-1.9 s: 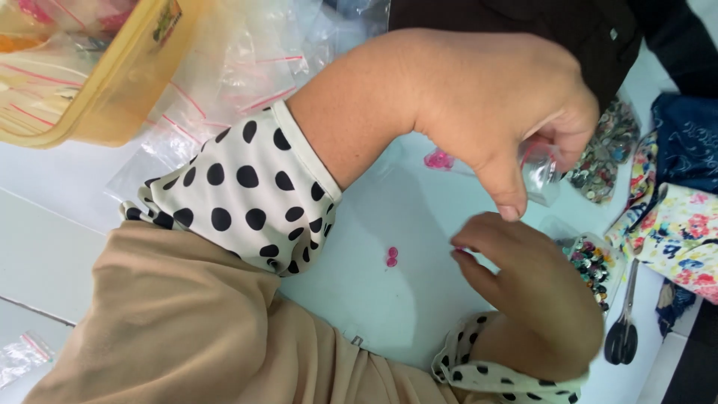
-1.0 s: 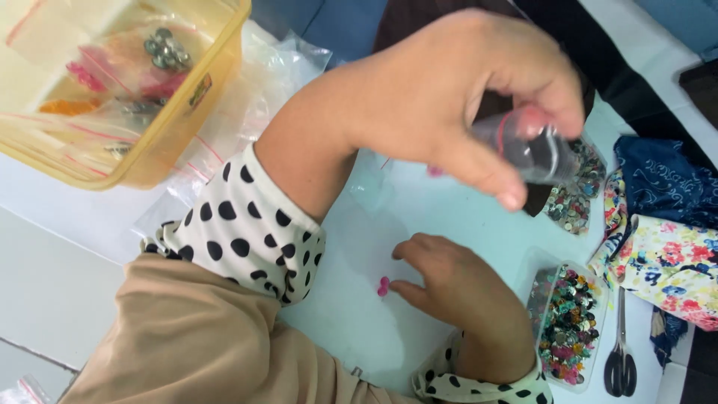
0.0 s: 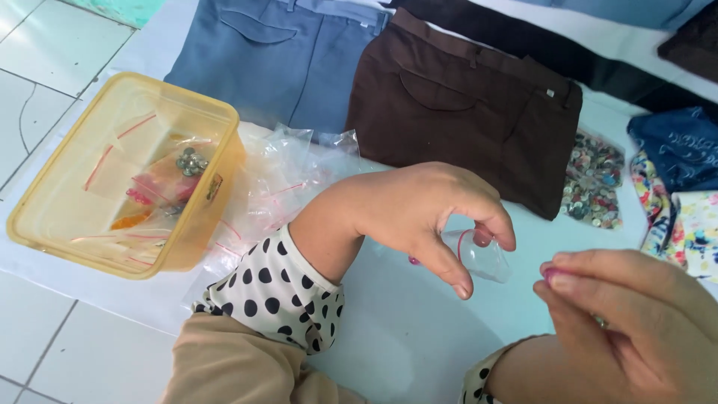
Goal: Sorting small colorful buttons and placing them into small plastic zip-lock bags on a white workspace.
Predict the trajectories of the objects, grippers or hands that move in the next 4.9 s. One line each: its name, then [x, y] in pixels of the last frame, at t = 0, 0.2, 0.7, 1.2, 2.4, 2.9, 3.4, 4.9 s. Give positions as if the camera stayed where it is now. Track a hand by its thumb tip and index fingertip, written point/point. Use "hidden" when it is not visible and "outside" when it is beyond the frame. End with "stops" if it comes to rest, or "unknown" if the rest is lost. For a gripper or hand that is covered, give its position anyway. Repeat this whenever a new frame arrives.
small zip-lock bag of pink buttons: [469, 255] [479, 260] [472, 231] [491, 225] [512, 201] [541, 176] [527, 186] [526, 217]
left hand: [466, 296]/[507, 248] [476, 299]/[515, 255] [478, 263]/[513, 218] [505, 238]/[548, 202] [501, 171]/[535, 165] [507, 200]/[519, 178] [495, 179]/[511, 185] [503, 194]/[517, 191]
right hand: [539, 279]/[556, 281] [525, 267]/[522, 266] [538, 252]/[506, 232] [533, 218]/[535, 217] [518, 210]/[518, 200] [524, 212]/[529, 195] [533, 195]/[531, 180] [536, 208]/[549, 198]

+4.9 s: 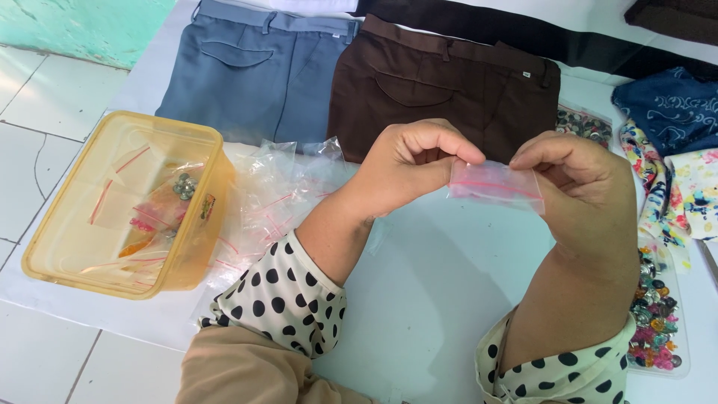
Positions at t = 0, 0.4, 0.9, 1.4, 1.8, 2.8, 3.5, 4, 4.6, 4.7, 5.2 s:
small zip-lock bag of pink buttons: [495, 185] [490, 190] [487, 194] [487, 196] [484, 194] [486, 159] [473, 203] [264, 180] [183, 198] [183, 198] hidden
left hand: [469, 166]/[479, 160] [465, 163]/[481, 157] [464, 160]/[484, 160] [463, 157]/[484, 164] [456, 158]/[480, 165] [455, 153]/[461, 148] [400, 241]/[409, 228] [117, 213]/[114, 206] [196, 322]/[216, 299] [254, 334]/[268, 314] [464, 362]/[478, 353]
right hand: [505, 177]/[515, 165] [522, 178]/[507, 163] [513, 180]/[509, 158] [515, 171]/[509, 168] [523, 174]/[512, 168] [479, 196]/[485, 158] [476, 203]/[479, 198] [199, 181]/[219, 187] [282, 259]/[282, 251] [321, 295]/[321, 289] [692, 262]/[686, 253]

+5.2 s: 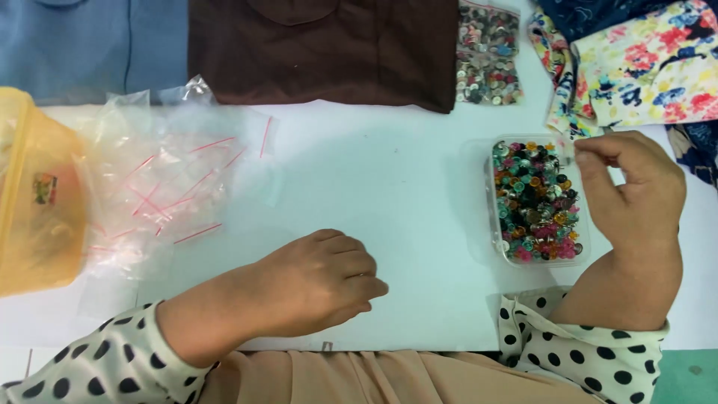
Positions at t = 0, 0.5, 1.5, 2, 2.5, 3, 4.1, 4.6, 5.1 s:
orange button: hidden hidden hidden hidden [508, 183] [501, 175] [367, 217] hidden hidden
left hand: [365, 302]/[376, 291] [504, 184]/[498, 186] [500, 205]/[511, 198] [493, 191]/[506, 183] [493, 197]/[506, 188] [483, 193]/[491, 182] [366, 219]/[371, 210] [431, 213]/[440, 200] [490, 179]/[491, 169]
right hand: [586, 152]/[581, 144] [573, 172]/[550, 160] [551, 179]/[536, 170] [527, 192]/[518, 177] [522, 187]/[516, 180] [508, 177]/[503, 166] [518, 172]/[508, 158] [510, 180]/[508, 158] [509, 174]/[509, 165]

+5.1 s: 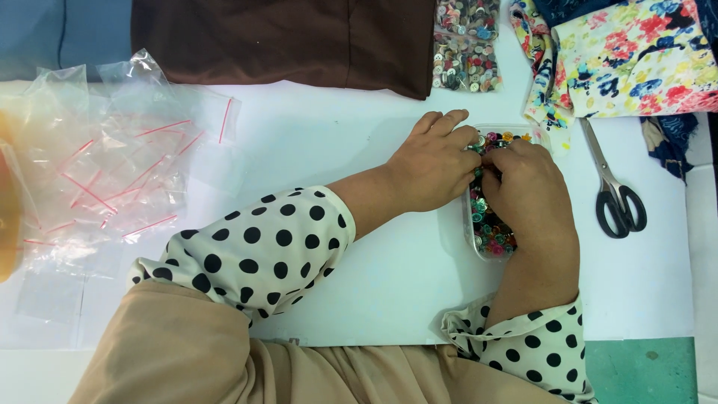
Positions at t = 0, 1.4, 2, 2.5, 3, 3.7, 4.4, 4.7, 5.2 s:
orange button: hidden [331, 193] [335, 182] [338, 205] hidden hidden [345, 207] stops
orange button: hidden hidden hidden hidden hidden hidden [384, 224] [355, 207] [350, 211]
left hand: [469, 174]/[470, 164] [318, 208]/[322, 197] [313, 209]/[318, 191] [317, 213]/[320, 198] [341, 208]/[357, 199] [482, 185]/[484, 191] [311, 204]/[313, 203] [300, 204]/[298, 194] [307, 220]/[307, 204]
right hand: [488, 169]/[488, 160] [344, 208]/[336, 201] [354, 186]/[343, 174] [342, 205]/[337, 205] [484, 198]/[476, 183] [507, 211]/[507, 204] [378, 228]/[376, 215] [344, 207]/[345, 200] [342, 214]/[340, 203]

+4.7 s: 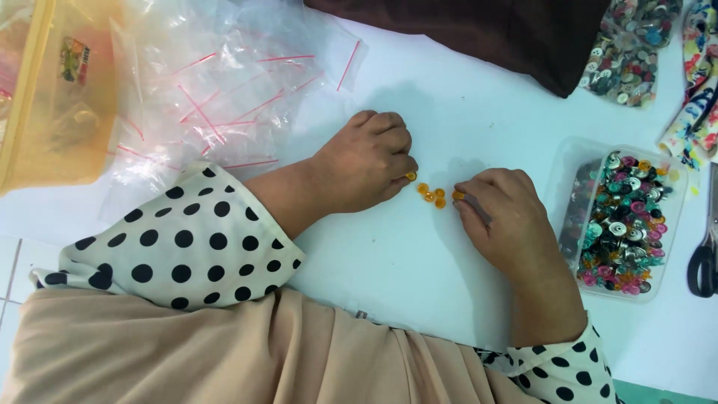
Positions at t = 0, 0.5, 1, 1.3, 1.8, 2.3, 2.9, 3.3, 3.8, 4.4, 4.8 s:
left hand: [404, 177]/[404, 166] [407, 196]/[411, 179] [500, 200]/[517, 183] [588, 207]/[606, 196] [605, 181]/[594, 188] [603, 170]/[619, 180] [421, 168]/[416, 167] [413, 160]/[417, 160] [405, 189]/[419, 169] [402, 194]/[415, 168] [429, 190]/[442, 164]
right hand: [461, 196]/[461, 188] [452, 202]/[454, 189] [704, 231]/[703, 213] [664, 220]/[656, 205] [624, 201]/[625, 193] [658, 204]/[667, 190] [463, 183]/[457, 178] [461, 179]/[450, 173] [444, 196]/[445, 172] [452, 201]/[452, 176] [677, 224]/[689, 205]

